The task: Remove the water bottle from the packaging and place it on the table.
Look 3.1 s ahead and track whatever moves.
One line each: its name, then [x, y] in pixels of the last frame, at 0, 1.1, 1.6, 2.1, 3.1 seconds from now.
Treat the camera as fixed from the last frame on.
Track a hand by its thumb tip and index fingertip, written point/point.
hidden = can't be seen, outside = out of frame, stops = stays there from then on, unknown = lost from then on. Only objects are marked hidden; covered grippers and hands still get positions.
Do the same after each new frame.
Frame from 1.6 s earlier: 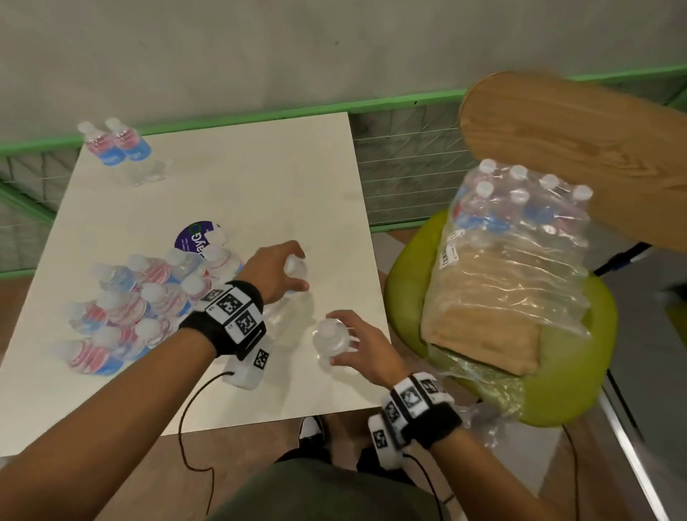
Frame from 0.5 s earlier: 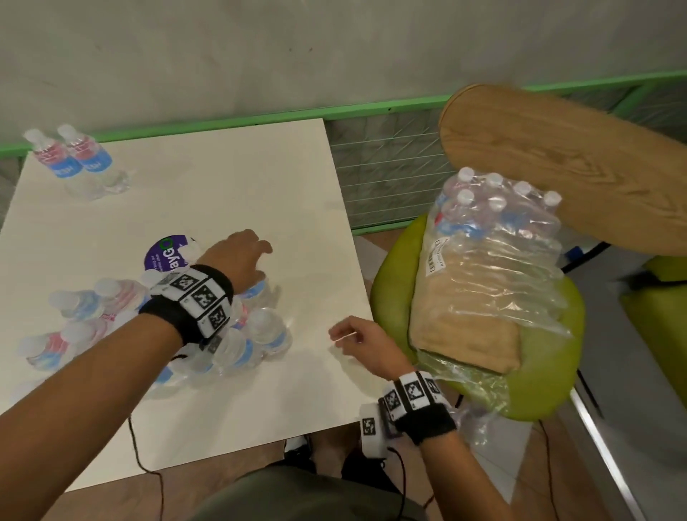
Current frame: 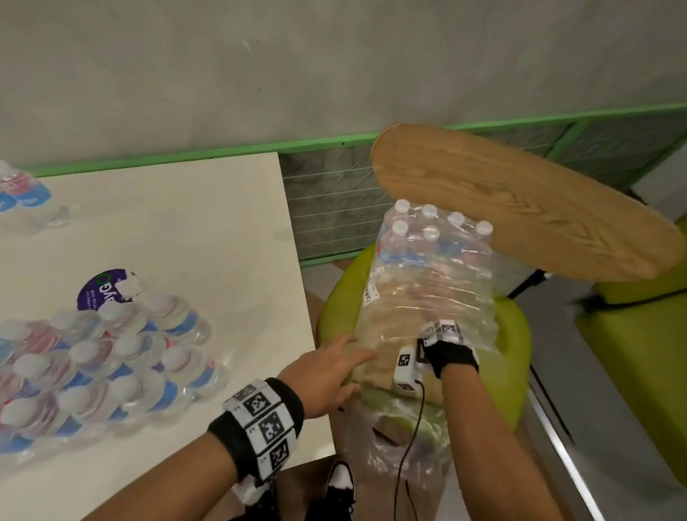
small water bottle: [428, 249] [395, 429] [348, 401] [308, 397] [2, 517]
small water bottle: [395, 244] [395, 244] [395, 244] [432, 278] [92, 479]
left hand: [362, 385]/[379, 353] [402, 429]/[401, 373] [358, 393]/[355, 362] [319, 395]/[315, 362] outside/[38, 474]
right hand: [427, 333]/[430, 325] [395, 428]/[394, 393] unknown

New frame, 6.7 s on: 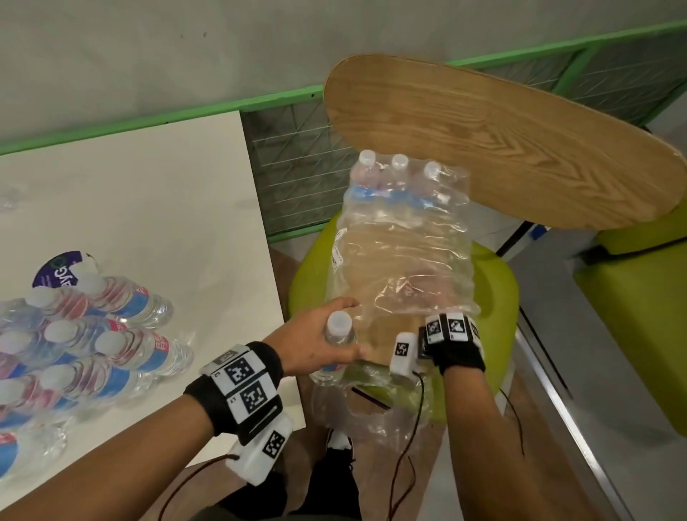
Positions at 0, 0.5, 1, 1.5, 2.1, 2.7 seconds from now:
small water bottle: [335, 349] [314, 337] [302, 340] [171, 414] outside outside
small water bottle: [432, 188] [419, 220] [408, 249] [311, 432] [34, 469] outside
left hand: [368, 348]/[363, 298] [349, 336]/[342, 288] [341, 343]/[337, 301] [226, 414]/[219, 380] [68, 475]/[65, 425] [37, 473]/[30, 420]

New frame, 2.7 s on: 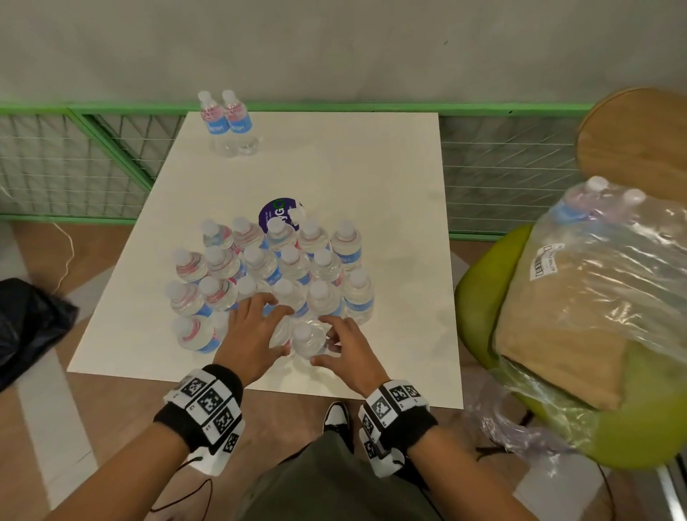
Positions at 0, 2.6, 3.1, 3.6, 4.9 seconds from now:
small water bottle: [623, 214] [503, 351] [511, 343] [513, 340] [355, 331]
small water bottle: [581, 202] hidden hidden [598, 322] [386, 336]
left hand: [289, 354]/[290, 314] [555, 358]/[534, 333] [556, 351]/[538, 326] [555, 353]/[538, 328] [356, 340]/[373, 305]

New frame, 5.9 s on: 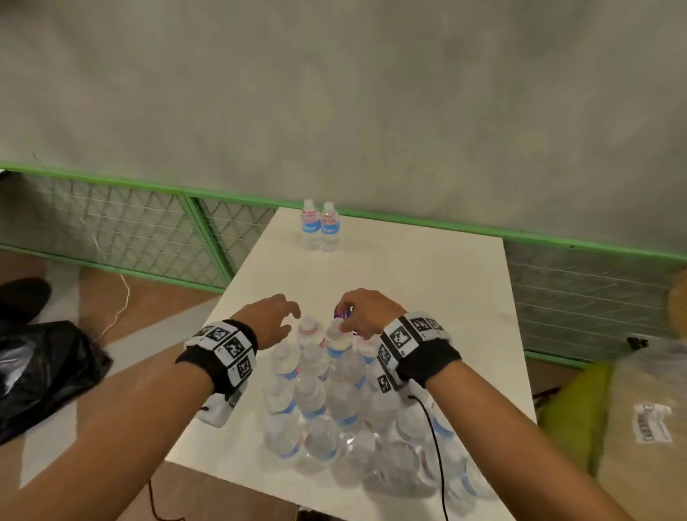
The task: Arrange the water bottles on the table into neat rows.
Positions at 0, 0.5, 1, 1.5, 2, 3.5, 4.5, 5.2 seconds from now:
small water bottle: [310, 334] [310, 331] [296, 285] [302, 243] [306, 238] [303, 232] [301, 230] [300, 224]
small water bottle: [338, 338] [342, 344] [351, 286] [357, 247] [355, 239] [349, 231] stops
left hand: [289, 325]/[297, 315] [304, 324]/[322, 317] [297, 270]/[303, 268] [304, 232]/[308, 228] [309, 225]/[312, 219] [303, 222]/[309, 216] [303, 220]/[308, 215] [304, 229]/[311, 214]
right hand: [340, 326]/[338, 315] [335, 331]/[332, 319] [346, 260]/[348, 255] [356, 229]/[353, 225] [353, 218]/[351, 212] [348, 211]/[347, 207] [348, 211]/[347, 205] [344, 212]/[346, 201]

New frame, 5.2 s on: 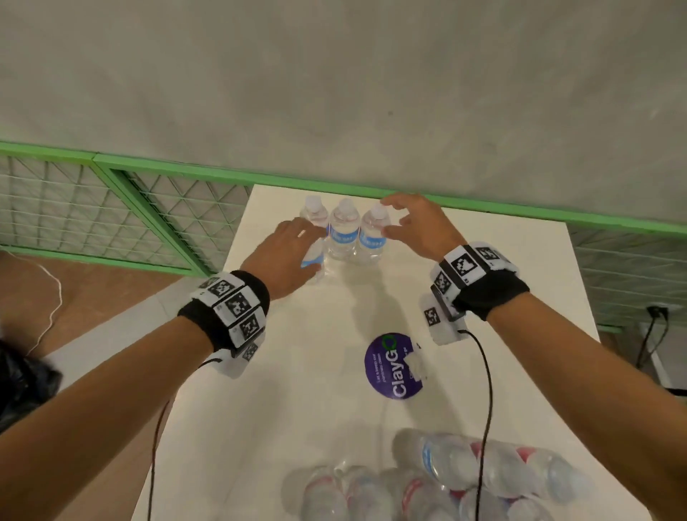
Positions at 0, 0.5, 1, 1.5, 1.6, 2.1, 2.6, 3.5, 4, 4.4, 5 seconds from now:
small water bottle: [324, 496] outside [322, 420] [330, 310] [332, 305] [340, 269] [342, 256] stops
small water bottle: [368, 496] outside [377, 435] [401, 313] [401, 309] [405, 285] [410, 254] [405, 241] stops
left hand: [319, 267]/[326, 236] outside [327, 417]/[330, 392] [336, 298]/[336, 281] [338, 288]/[339, 273] [338, 254]/[347, 242] [339, 237]/[350, 231] [346, 238]/[354, 225] stops
right hand: [382, 232]/[381, 207] outside/[362, 500] [383, 430]/[379, 413] [409, 303]/[401, 284] [407, 298]/[406, 281] [411, 273]/[408, 260] [416, 238]/[415, 226] [409, 225]/[406, 214] stops

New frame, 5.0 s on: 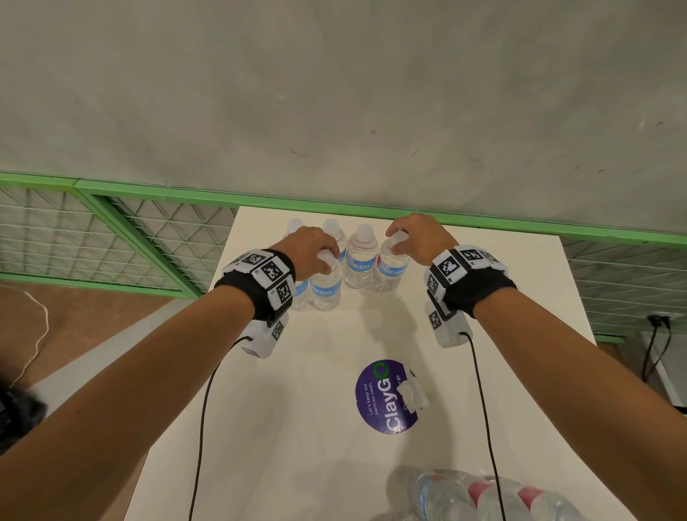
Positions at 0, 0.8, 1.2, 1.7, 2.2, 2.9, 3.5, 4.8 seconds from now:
small water bottle: hidden hidden hidden hidden outside [305, 487] [337, 351] [359, 288]
small water bottle: hidden hidden hidden hidden outside [376, 444] [407, 346] [424, 269]
left hand: [331, 266]/[337, 254] [334, 234]/[341, 222] [328, 235]/[339, 228] [337, 259]/[347, 245] outside [305, 504]/[310, 471] [345, 336]/[348, 314] [363, 263]/[375, 252]
right hand: [394, 249]/[390, 236] [393, 250]/[390, 230] [394, 248]/[390, 232] [399, 263]/[399, 229] outside [385, 459]/[383, 444] [412, 341]/[415, 320] [436, 253]/[428, 240]

